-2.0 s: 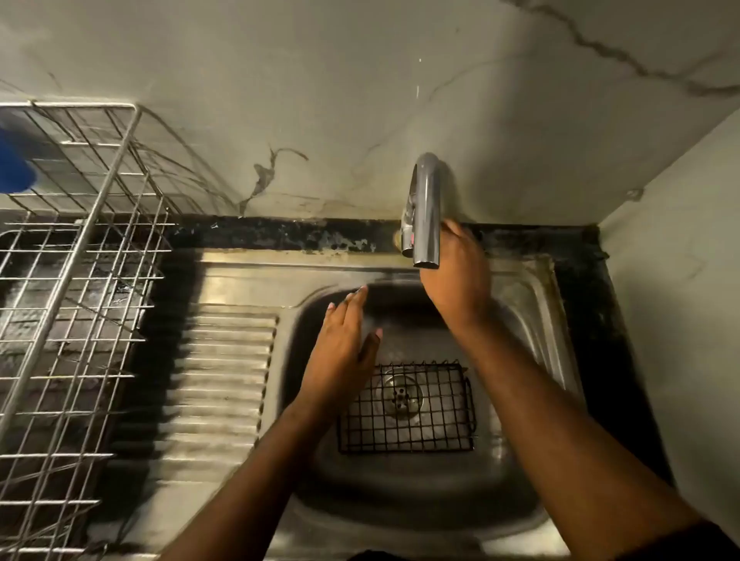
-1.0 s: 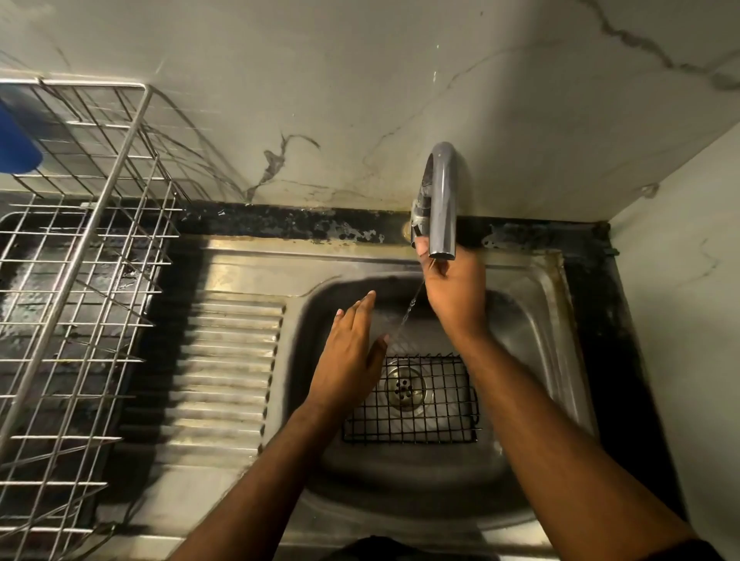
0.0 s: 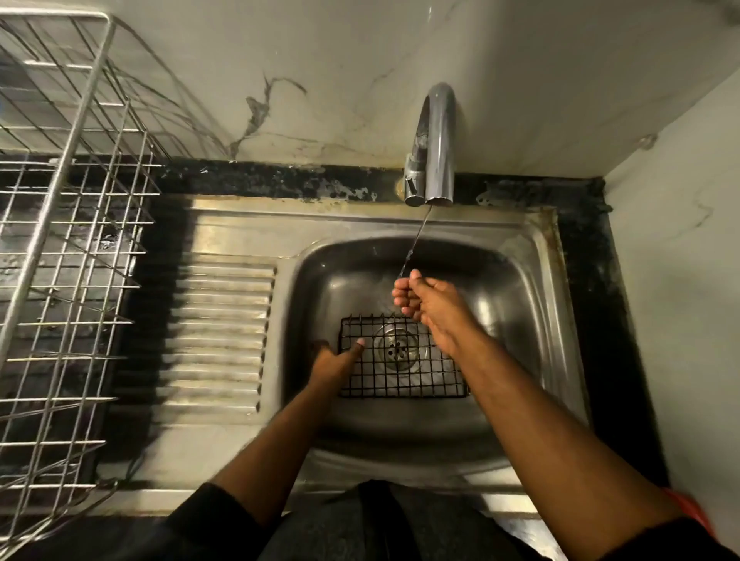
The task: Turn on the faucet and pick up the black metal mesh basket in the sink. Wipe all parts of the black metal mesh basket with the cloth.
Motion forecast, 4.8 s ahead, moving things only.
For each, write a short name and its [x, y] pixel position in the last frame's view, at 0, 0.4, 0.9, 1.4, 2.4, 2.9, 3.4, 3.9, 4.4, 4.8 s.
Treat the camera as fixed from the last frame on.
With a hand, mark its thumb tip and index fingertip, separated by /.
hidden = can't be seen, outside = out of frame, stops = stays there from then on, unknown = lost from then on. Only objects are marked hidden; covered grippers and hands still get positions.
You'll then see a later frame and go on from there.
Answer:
black wire mesh basket: [402, 356] [398, 344] [406, 335] [435, 411] outside outside outside outside outside outside
small pale green cloth: hidden hidden hidden outside outside outside outside outside outside [653, 502]
left hand: [366, 339]/[332, 340] [383, 313]/[370, 335] [355, 277]/[379, 304] [349, 318]/[370, 341] outside/[697, 517] outside [729, 496]/[704, 554] [642, 463]/[590, 517] [526, 446]/[466, 484] [479, 453]/[422, 522]
right hand: [411, 275]/[397, 288] [427, 249]/[407, 252] [444, 266]/[434, 259] [510, 314]/[488, 329] [677, 490]/[668, 479] [658, 557]/[664, 507] [697, 529]/[700, 509] outside [587, 463]/[574, 395] [587, 374]/[581, 345]

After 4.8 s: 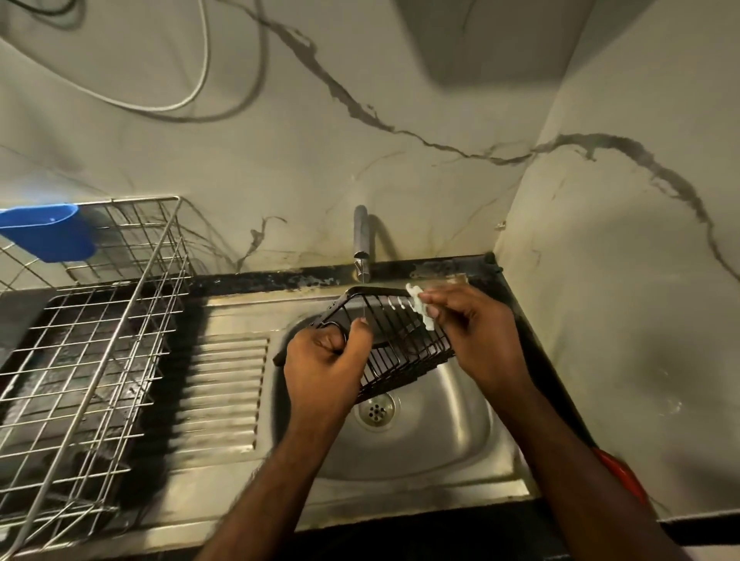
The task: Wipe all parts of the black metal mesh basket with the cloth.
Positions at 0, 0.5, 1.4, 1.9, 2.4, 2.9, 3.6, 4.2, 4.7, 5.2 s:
black wire mesh basket: [379, 342] [371, 338] [386, 333] [387, 337] [380, 324] [391, 328] [396, 349] [385, 339] [386, 333] [388, 332]
small pale green cloth: [420, 304] [383, 311] [435, 285] [372, 316] [469, 273] [454, 257] [336, 294] [356, 284] [408, 271] [430, 257]
left hand: [365, 321]/[348, 373] [343, 324]/[333, 369] [345, 329]/[330, 374] [335, 330]/[321, 368] [326, 333]/[319, 355] [338, 335]/[323, 369] [373, 334]/[356, 371] [354, 327]/[344, 369] [340, 327]/[329, 369] [336, 330]/[327, 365]
right hand: [434, 308]/[422, 289] [418, 324]/[384, 306] [457, 300]/[432, 279] [412, 325]/[362, 306] [489, 283]/[469, 266] [468, 261]/[450, 252] [359, 293]/[324, 286] [394, 287]/[365, 274] [433, 270]/[414, 261] [454, 256]/[439, 243]

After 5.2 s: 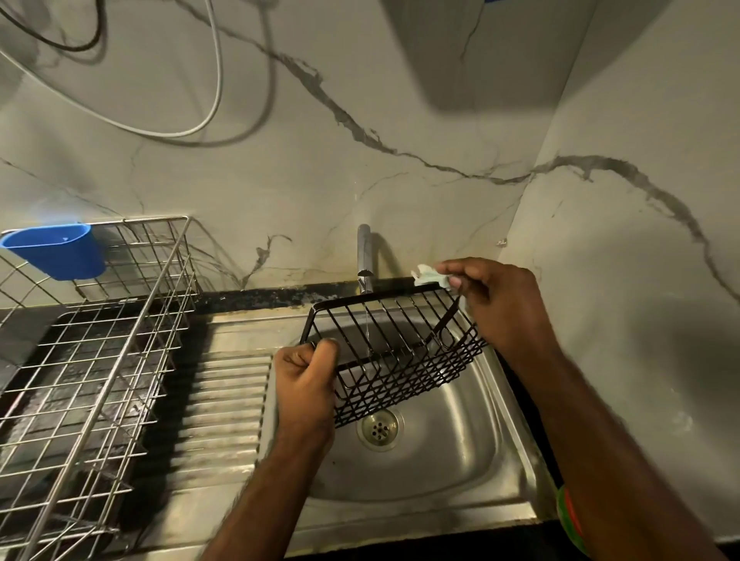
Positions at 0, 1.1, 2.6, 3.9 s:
black wire mesh basket: [391, 350] [381, 343] [385, 328] [374, 333]
small pale green cloth: [431, 278] [457, 284] [333, 329] [425, 235]
left hand: [340, 348]/[331, 383] [329, 348]/[320, 379] [308, 328]/[301, 364] [300, 335]/[286, 372]
right hand: [456, 275]/[440, 263] [479, 292]/[459, 280] [347, 363]/[313, 325] [451, 252]/[432, 230]

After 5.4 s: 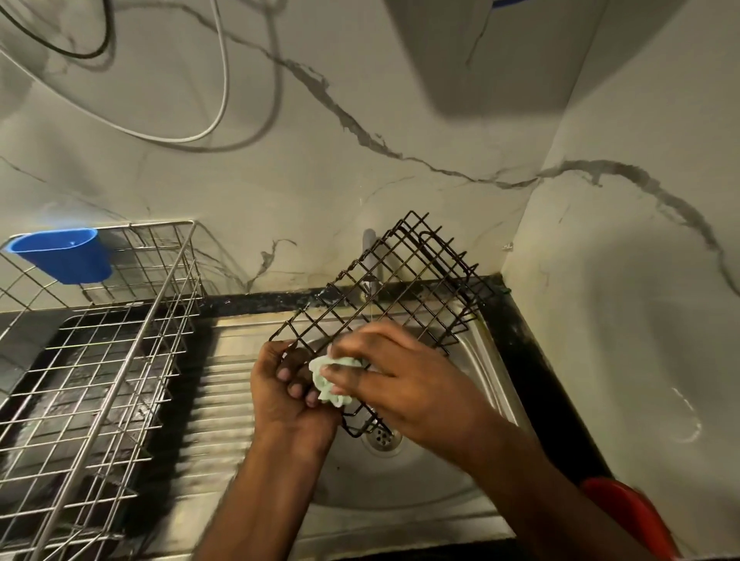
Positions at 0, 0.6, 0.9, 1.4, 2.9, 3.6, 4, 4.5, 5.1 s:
black wire mesh basket: [382, 315] [369, 331] [385, 312] [376, 333] [382, 331] [368, 338] [370, 320] [348, 334] [351, 332]
small pale green cloth: [332, 378] [434, 247] [343, 359] [438, 259] [472, 248] [469, 255] [409, 302] [423, 294] [417, 290]
left hand: [300, 343]/[290, 378] [292, 349]/[281, 385] [300, 343]/[289, 379] [295, 351]/[283, 386] [284, 323]/[324, 328] [307, 312]/[299, 328] [305, 304]/[304, 322] [278, 311]/[268, 318] [289, 307]/[281, 319]
right hand: [353, 382]/[328, 361] [454, 248]/[434, 227] [373, 347]/[331, 336] [466, 245]/[442, 225] [472, 252]/[466, 248] [484, 253]/[474, 235] [345, 358]/[307, 348] [457, 281]/[430, 271] [387, 336]/[358, 326]

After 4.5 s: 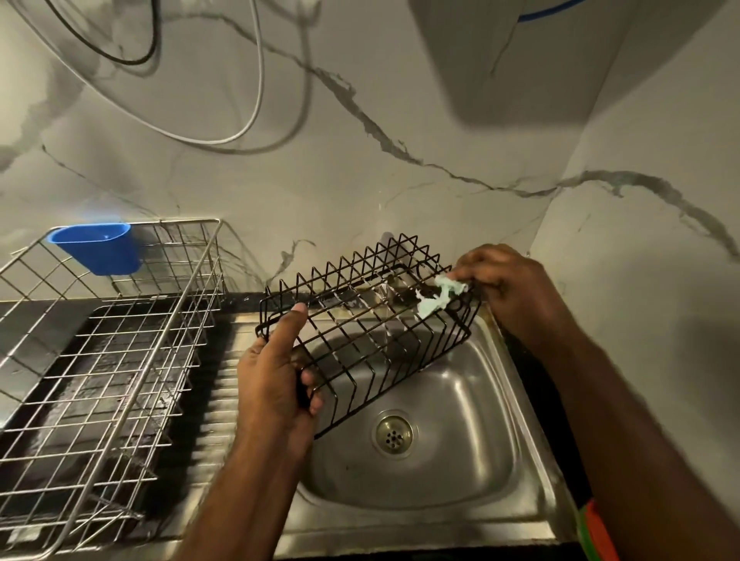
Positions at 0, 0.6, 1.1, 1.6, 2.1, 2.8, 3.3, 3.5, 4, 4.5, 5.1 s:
black wire mesh basket: [368, 330] [371, 328] [365, 331] [366, 333] [374, 339] [385, 349] [408, 348] [416, 363] [405, 358] [403, 364] [408, 399]
small pale green cloth: [441, 295] [436, 290] [431, 286] [400, 352] [385, 348] [497, 300] [495, 293] [462, 307] [430, 325] [427, 335] [473, 298]
left hand: [303, 304]/[292, 311] [314, 301]/[304, 313] [303, 300]/[296, 317] [299, 305]/[298, 314] [298, 315]/[295, 343] [269, 322]/[278, 378] [291, 333]/[325, 349] [357, 321]/[342, 312] [466, 376]/[447, 361] [434, 378]/[414, 395] [395, 359]/[387, 375]
right hand: [475, 284]/[448, 273] [407, 332]/[379, 322] [447, 286]/[432, 255] [449, 326]/[415, 317] [430, 345]/[385, 326] [488, 300]/[476, 286] [499, 273]/[485, 266] [470, 286]/[459, 284] [443, 309]/[437, 299] [440, 321]/[435, 310] [495, 284]/[475, 273]

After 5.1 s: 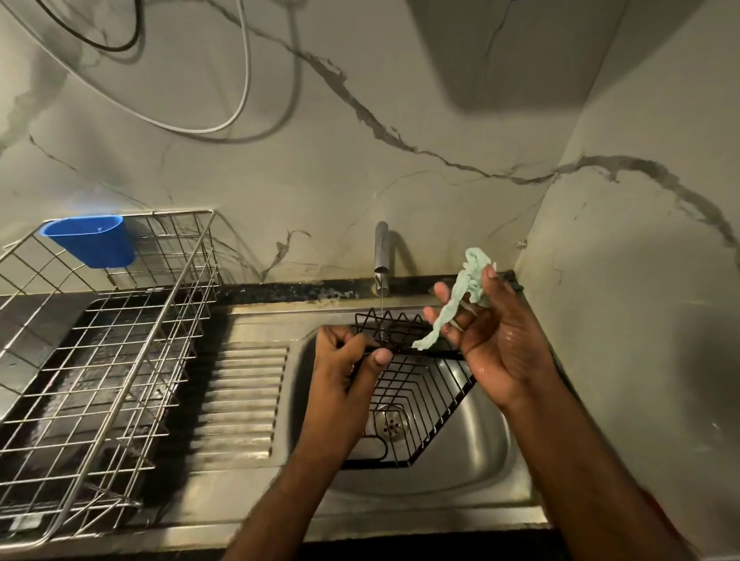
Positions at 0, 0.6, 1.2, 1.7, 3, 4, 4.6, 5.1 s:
black wire mesh basket: [399, 387] [410, 384] [408, 381] [406, 380] [376, 358] [388, 377] [397, 376] [384, 362]
small pale green cloth: [465, 287] [405, 310] [390, 319] [374, 299] [408, 293] [370, 324] [384, 301] [409, 302]
left hand: [385, 348]/[379, 364] [382, 354]/[352, 387] [366, 351]/[341, 388] [371, 349]/[344, 388] [345, 322]/[326, 370] [343, 322]/[363, 364] [379, 335]/[356, 385] [335, 330]/[303, 371]
right hand: [486, 272]/[467, 261] [407, 314]/[398, 288] [436, 329]/[391, 317] [414, 310]/[375, 280] [442, 307]/[410, 286] [408, 336]/[359, 334] [422, 303]/[376, 297] [450, 312]/[413, 304]

